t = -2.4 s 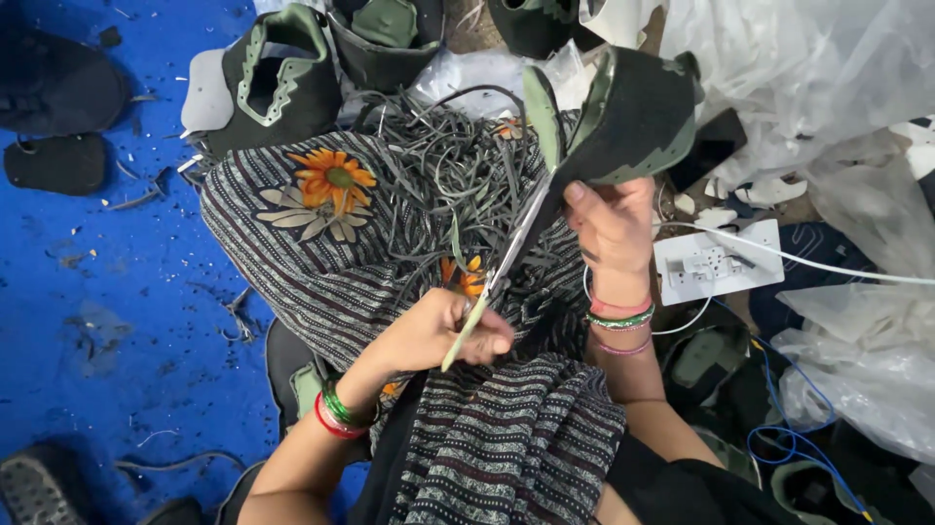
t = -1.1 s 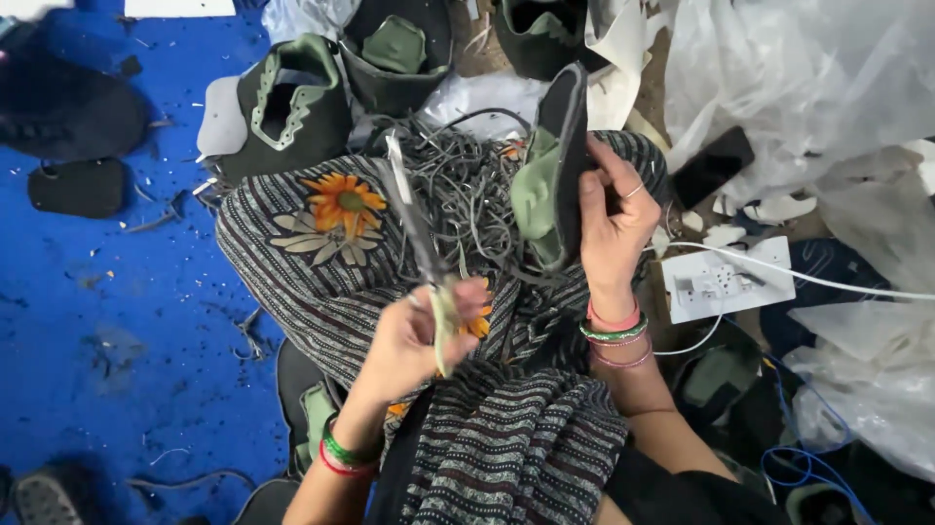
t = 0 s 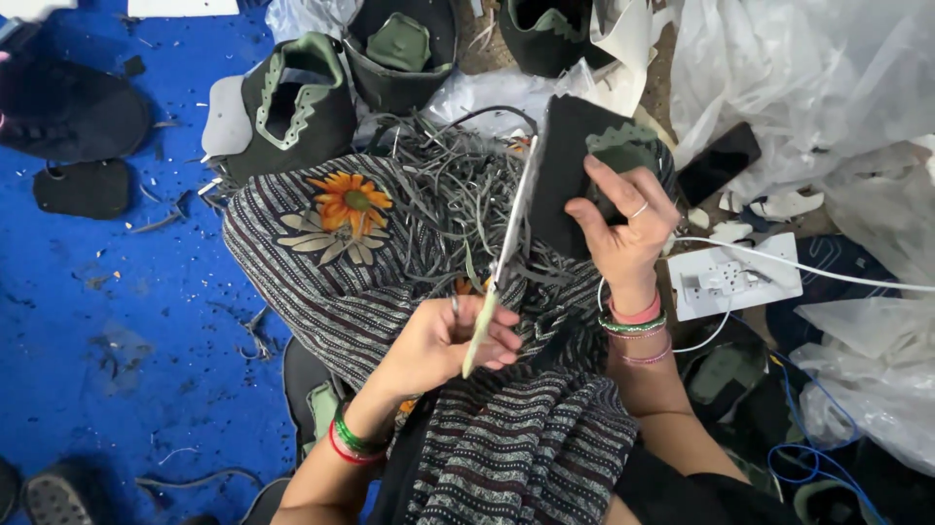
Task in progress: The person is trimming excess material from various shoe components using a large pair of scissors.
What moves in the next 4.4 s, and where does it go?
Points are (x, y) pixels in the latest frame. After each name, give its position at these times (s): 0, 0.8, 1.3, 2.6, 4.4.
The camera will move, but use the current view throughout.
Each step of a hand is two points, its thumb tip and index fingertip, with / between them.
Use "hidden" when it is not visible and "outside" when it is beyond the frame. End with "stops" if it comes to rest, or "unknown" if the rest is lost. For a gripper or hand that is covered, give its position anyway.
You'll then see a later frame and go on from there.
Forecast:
large scissors with pale yellow handles: (497, 274) (397, 188) (376, 162) (500, 292) (360, 85)
black and green shoe upper: (587, 172) (536, 192) (476, 170) (596, 149) hidden
left hand: (499, 351)/(514, 324) (462, 250)/(420, 209) (427, 198)/(415, 197) (468, 346)/(482, 296) (418, 126)/(399, 136)
right hand: (560, 200)/(592, 160) (610, 196)/(581, 170) (568, 189)/(526, 186) (630, 194)/(615, 164) unknown

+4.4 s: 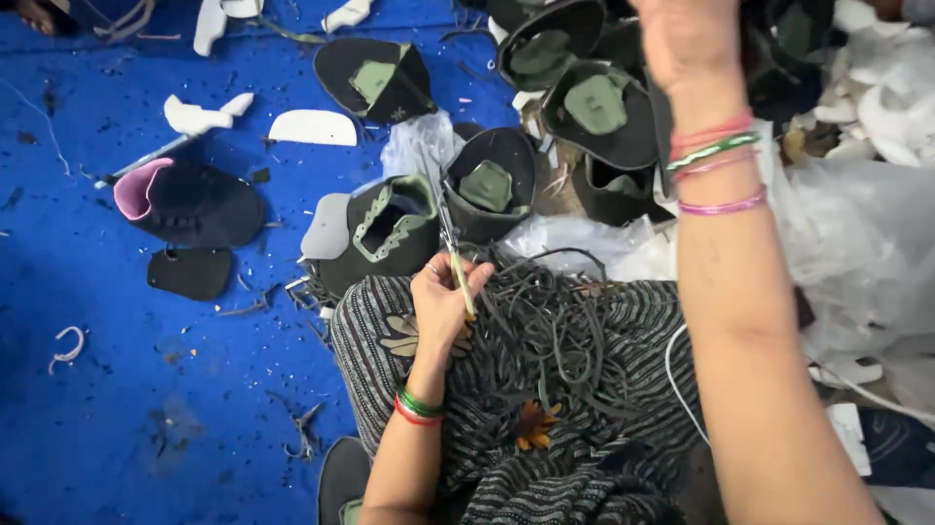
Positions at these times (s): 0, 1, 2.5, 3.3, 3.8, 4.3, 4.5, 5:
large scissors with pale yellow handles: (449, 236) (409, 247) (532, 414) (532, 397) (540, 389) (529, 390) (534, 389) (540, 389)
black and green shoe upper: (489, 184) (502, 233) (537, 288) (560, 282) (570, 276) (592, 263) (573, 270) (578, 275)
left hand: (488, 269)/(471, 275) (464, 279)/(457, 266) (529, 472)/(515, 448) (523, 441)/(507, 428) (515, 447)/(497, 419) (507, 447)/(493, 416) (512, 453)/(495, 414) (501, 441)/(508, 426)

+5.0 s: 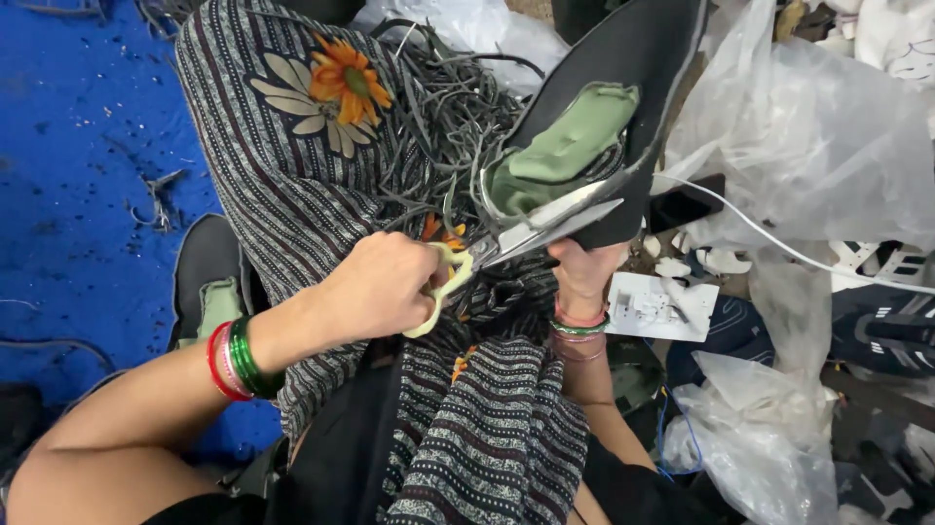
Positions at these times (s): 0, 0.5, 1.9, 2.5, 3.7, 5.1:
large scissors with pale yellow handles: (484, 252) (487, 245) (477, 247) (345, 71) (395, 190) (428, 208)
black and green shoe upper: (592, 131) (587, 132) (608, 146) (530, 114) (542, 109) (499, 101)
left hand: (423, 298)/(435, 283) (430, 301)/(440, 289) (462, 302)/(435, 293) (457, 142)/(409, 180) (318, 183)/(328, 149) (362, 219)/(366, 202)
right hand: (553, 248)/(600, 180) (523, 248)/(568, 188) (522, 244)/(585, 181) (652, 184)/(607, 141) (641, 201)/(629, 142) (591, 202)/(599, 138)

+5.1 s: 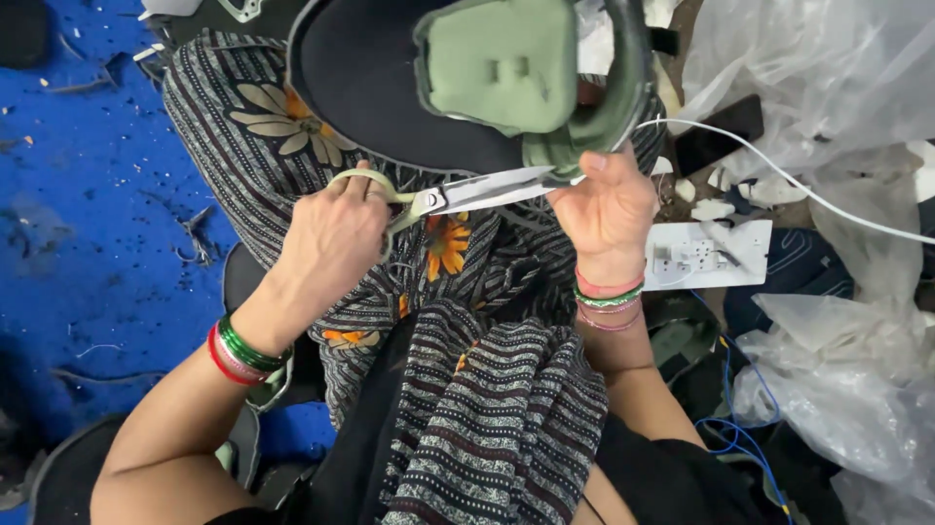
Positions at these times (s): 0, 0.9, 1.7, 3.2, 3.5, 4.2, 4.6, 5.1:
large scissors with pale yellow handles: (431, 200) (461, 225) (474, 211) (476, 207) (485, 204) (317, 96) (367, 92) (321, 138)
black and green shoe upper: (475, 76) (527, 109) (531, 94) (567, 85) (592, 85) (549, 163) (529, 116) (607, 93)
left hand: (369, 223)/(370, 205) (441, 284)/(431, 263) (429, 273)/(423, 250) (440, 269)/(454, 251) (472, 268)/(450, 258) (403, 166)/(372, 147) (439, 136)/(424, 141) (365, 171)/(363, 151)
right hand: (591, 162)/(589, 91) (567, 182)/(581, 124) (569, 189)/(582, 131) (553, 194)/(590, 135) (553, 189)/(591, 133) (631, 209)/(600, 182) (667, 117)/(616, 70) (700, 116)/(641, 80)

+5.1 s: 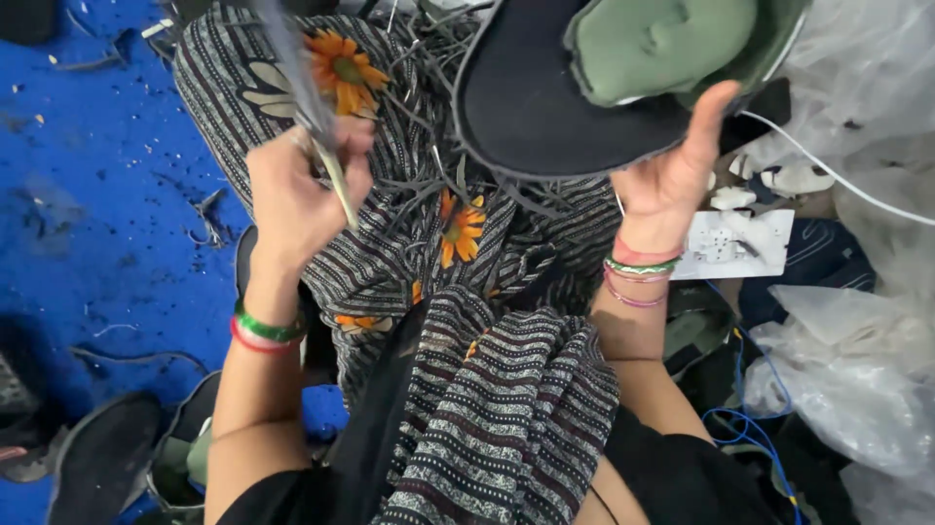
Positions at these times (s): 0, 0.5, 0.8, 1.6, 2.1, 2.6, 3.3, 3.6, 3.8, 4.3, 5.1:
large scissors with pale yellow handles: (314, 124) (388, 176) (357, 88) (453, 153) (518, 218) (504, 218) (476, 209) (460, 199) (436, 210) (378, 146) (365, 34)
black and green shoe upper: (621, 70) (626, 64) (607, 57) (639, 68) (615, 76) (602, 80) (589, 95) (577, 107) (587, 102) (560, 122) outside
left hand: (362, 158)/(360, 138) (331, 172)/(340, 143) (432, 143)/(415, 113) (496, 231)/(507, 226) (532, 290)/(541, 276) (513, 287)/(527, 273) (487, 283)/(503, 276) (457, 286)/(478, 275) (433, 290)/(450, 293) (389, 253)/(396, 247) (405, 83)/(348, 70)
right hand: (723, 94)/(659, 54) (742, 85)/(679, 37) (704, 108)/(651, 60) (651, 97)/(698, 46) (595, 130)/(643, 71) (570, 148)/(617, 92) (539, 175)/(574, 114) (531, 185)/(555, 131) (536, 174)/(560, 120) (572, 158)/(573, 112) outside

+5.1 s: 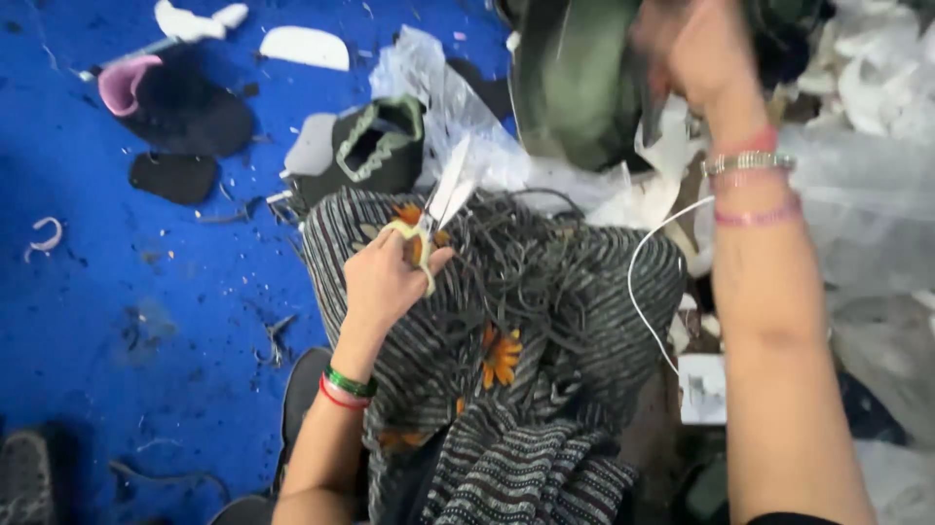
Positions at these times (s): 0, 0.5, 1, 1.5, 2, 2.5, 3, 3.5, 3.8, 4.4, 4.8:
large scissors with pale yellow handles: (428, 226) (417, 202) (401, 197) (356, 184) (409, 182) (417, 179) (368, 179) (460, 243) (496, 254) (480, 299) (462, 317)
black and green shoe upper: hidden (587, 7) (596, 3) (502, 78) (552, 181) (538, 227) (487, 191) (501, 205) (510, 209) (591, 192) (575, 203)
left hand: (452, 255)/(414, 247) (428, 212)/(397, 202) (420, 210)/(391, 206) (406, 202)/(386, 187) (445, 208)/(463, 215) (446, 223)/(477, 212) (463, 223)/(464, 195) (495, 299)/(498, 274) (508, 301)/(502, 276) (461, 344)/(436, 316) (436, 357)/(438, 317)
right hand: (610, 71)/(627, 76) (585, 108)/(604, 46) (605, 89)/(614, 87) (589, 88)/(592, 83) (612, 166)/(609, 136) (590, 174)/(586, 154) (603, 205)/(577, 200) (592, 226)/(575, 171) (593, 225)/(568, 177) (646, 196)/(643, 171) (665, 220)/(651, 195)

